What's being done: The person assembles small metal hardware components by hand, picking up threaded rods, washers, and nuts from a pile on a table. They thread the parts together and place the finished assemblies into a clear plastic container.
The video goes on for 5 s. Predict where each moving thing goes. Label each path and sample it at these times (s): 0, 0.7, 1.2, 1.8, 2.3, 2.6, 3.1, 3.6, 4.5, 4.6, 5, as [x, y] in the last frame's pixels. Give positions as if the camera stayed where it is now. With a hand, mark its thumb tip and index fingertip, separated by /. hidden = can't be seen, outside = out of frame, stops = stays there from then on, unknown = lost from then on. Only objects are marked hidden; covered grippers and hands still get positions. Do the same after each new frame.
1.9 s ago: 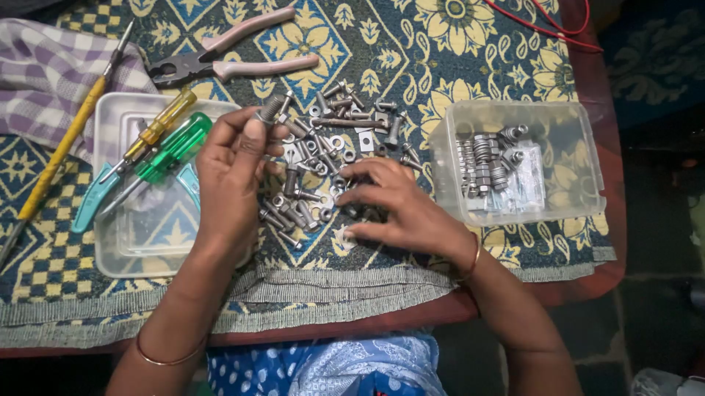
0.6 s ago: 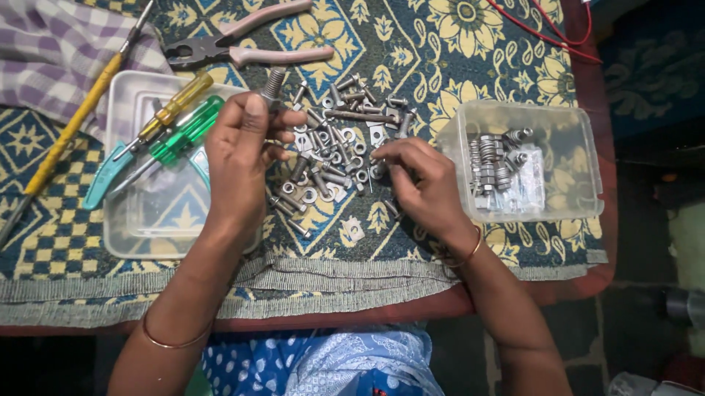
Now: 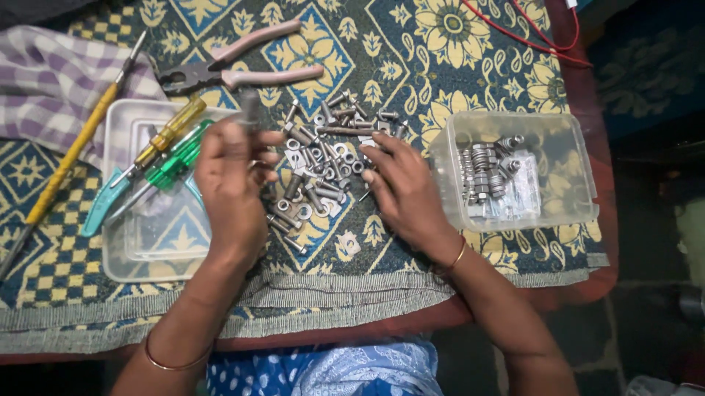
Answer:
large steel hex bolt: [250, 108] [224, 107] [282, 120] [279, 119] [290, 130] [293, 128] [308, 137] [334, 161] [340, 174] stops
steel washer: hidden hidden hidden hidden hidden hidden [368, 110] [346, 157] [354, 173] [355, 173] hidden
left hand: [231, 127]/[252, 128] [207, 124]/[233, 127] [268, 132]/[289, 135] [263, 132]/[284, 130] [276, 139]/[292, 135] [280, 141]/[293, 135] [295, 149]/[305, 141] [317, 166]/[337, 162] [323, 177]/[336, 178] stops
right hand: [368, 173]/[364, 147] [351, 222]/[350, 214] [355, 137]/[346, 104] [354, 250]/[341, 211] [389, 131]/[342, 105] [411, 110]/[387, 100] [377, 131]/[377, 127] [362, 159]/[351, 143] [365, 186]/[365, 173] [365, 186]/[365, 173] [362, 190]/[355, 168]

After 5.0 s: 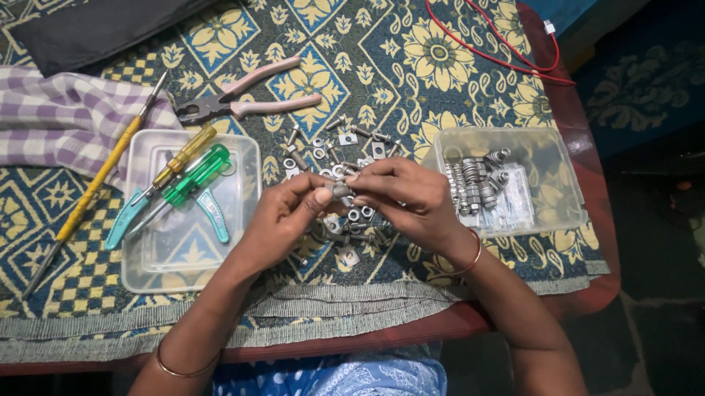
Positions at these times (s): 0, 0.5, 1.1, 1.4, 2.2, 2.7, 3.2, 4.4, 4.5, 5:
large steel hex bolt: [339, 191] [338, 187] [333, 191] [286, 145] [298, 154] [337, 180] [313, 164] [315, 174] stops
left hand: [327, 194]/[338, 191] [330, 196]/[325, 178] [316, 184]/[317, 207] [265, 153]/[283, 151] [281, 164]/[294, 152] [321, 191]/[325, 180] [299, 173]/[304, 162] [301, 180]/[316, 174] [301, 181]/[317, 174] [300, 185]/[301, 165]
right hand: [360, 201]/[351, 180] [361, 193]/[354, 176] [350, 200]/[346, 182] [352, 180]/[344, 165] [336, 175]/[336, 160] [361, 188]/[354, 168] [344, 189]/[341, 163] [338, 179]/[328, 158] [337, 184]/[328, 161] [334, 189]/[327, 167]

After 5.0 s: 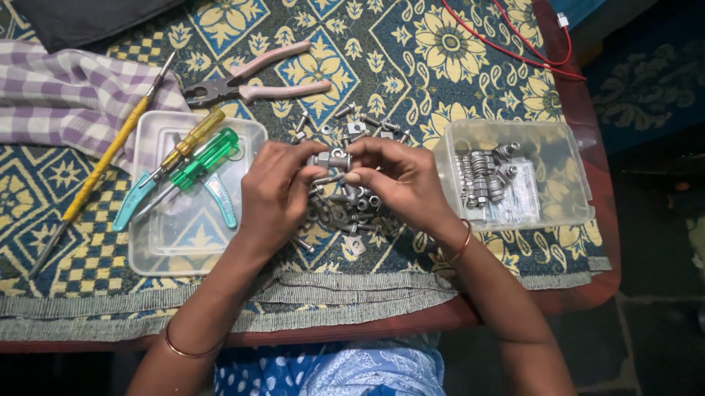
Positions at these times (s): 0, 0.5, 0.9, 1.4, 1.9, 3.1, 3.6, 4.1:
large steel hex bolt: [333, 161] [334, 159] [346, 177] [354, 176] [342, 174] [328, 144] [329, 144] [338, 151]
left hand: [319, 167]/[322, 146] [324, 169]/[324, 154] [325, 172]/[327, 178] [347, 190]/[339, 165] [317, 166]/[343, 185] [313, 155]/[318, 143] [312, 156]/[320, 145] [321, 163]/[325, 150]
right hand: [353, 172]/[347, 150] [354, 173]/[351, 144] [351, 184]/[360, 164] [374, 161]/[371, 187] [359, 168]/[360, 170] [350, 163]/[353, 151] [362, 140]/[347, 142] [368, 141]/[354, 139]

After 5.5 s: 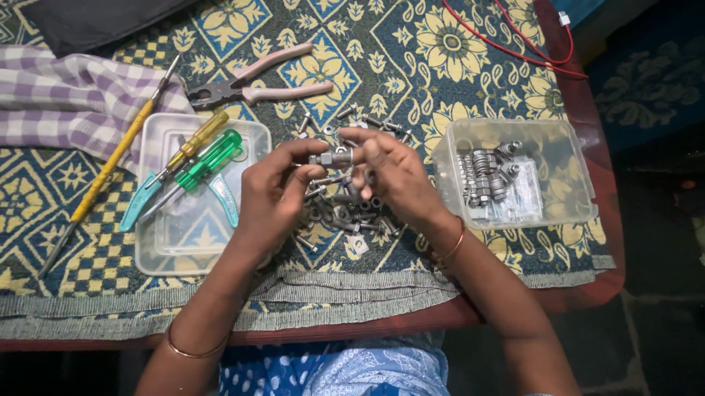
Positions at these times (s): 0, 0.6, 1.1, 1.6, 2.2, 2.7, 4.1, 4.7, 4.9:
large steel hex bolt: [334, 160] [330, 168] [334, 164] [318, 151] [330, 171] [331, 167] [333, 159] [222, 110] [228, 116]
left hand: [316, 169]/[322, 147] [316, 167]/[332, 161] [314, 176]/[326, 154] [306, 154]/[321, 147] [318, 171]/[332, 164] [313, 176]/[323, 152] [314, 161]/[332, 159] [199, 133]/[218, 119] [210, 132]/[226, 121]
right hand: [367, 149]/[346, 135] [350, 175]/[338, 158] [350, 172]/[341, 145] [365, 148]/[351, 131] [347, 184]/[344, 158] [350, 175]/[346, 154] [365, 156]/[351, 136] [377, 149]/[368, 147] [342, 184]/[341, 178]

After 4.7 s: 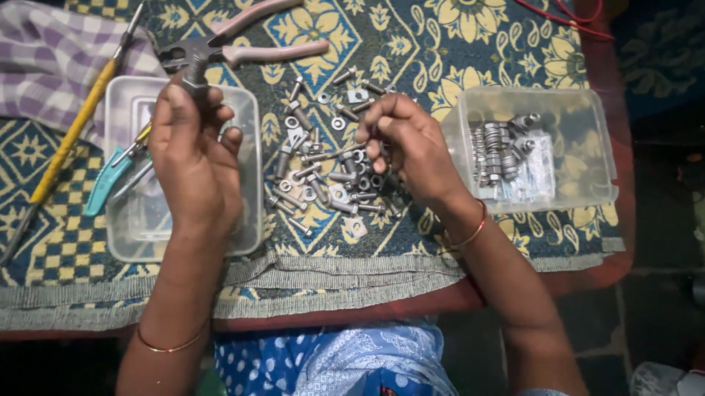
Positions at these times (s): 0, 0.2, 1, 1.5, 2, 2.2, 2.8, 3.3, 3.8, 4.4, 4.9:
large steel hex bolt: [196, 68] [203, 76] [258, 93] [262, 97] [276, 105] [283, 109] [332, 154] [336, 155] [336, 153] [332, 147] [330, 144]
steel hex nut: hidden hidden [295, 178] [293, 180] [324, 178] [335, 146] [342, 153] [345, 153] [348, 152] [343, 147] [339, 143]
left hand: [169, 95]/[193, 79] [181, 95]/[202, 82] [236, 104]/[251, 89] [241, 108]/[254, 93] [255, 113]/[270, 96] [266, 117]/[274, 98] [315, 166]/[321, 142] [314, 166]/[321, 142] [311, 171]/[316, 141] [316, 168]/[318, 145] [311, 166]/[311, 143]
right hand: [377, 119]/[368, 117] [337, 159]/[337, 152] [346, 177]/[340, 164] [300, 202]/[298, 182] [324, 180]/[334, 178] [336, 144]/[332, 141] [349, 129]/[332, 159] [349, 130]/[331, 160] [343, 152]/[336, 150] [344, 132]/[324, 153] [354, 135]/[328, 132]

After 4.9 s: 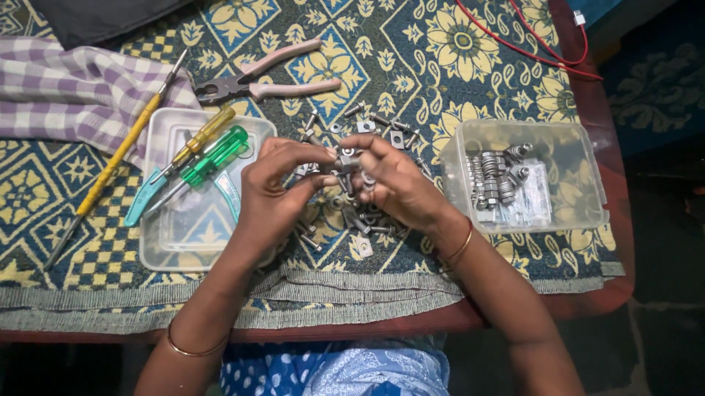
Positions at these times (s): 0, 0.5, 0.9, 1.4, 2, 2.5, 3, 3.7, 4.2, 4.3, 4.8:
large steel hex bolt: [347, 164] [348, 167] [344, 166] [345, 165] [347, 166] [342, 168] [345, 163] [330, 166] [555, 168] [574, 178] [545, 184]
steel hex nut: [355, 164] [351, 165] [348, 166] [351, 166] [352, 166] [345, 168] [352, 162] [333, 169] [555, 171] [573, 180] [543, 186]
left hand: [329, 184]/[331, 162] [332, 186]/[338, 166] [328, 183]/[333, 163] [328, 182]/[331, 162] [327, 180]/[333, 162] [330, 182]/[331, 162] [329, 182]/[330, 161] [309, 179]/[304, 152] [323, 192]/[320, 163] [322, 194]/[320, 167] [316, 202]/[312, 175]
right hand: [369, 156]/[344, 154] [360, 152]/[339, 169] [356, 159]/[335, 158] [363, 170]/[347, 156] [367, 150]/[335, 155] [357, 163]/[340, 158] [368, 158]/[344, 156] [359, 181]/[355, 164] [568, 181]/[574, 167] [582, 184]/[587, 174] [552, 186]/[553, 181]

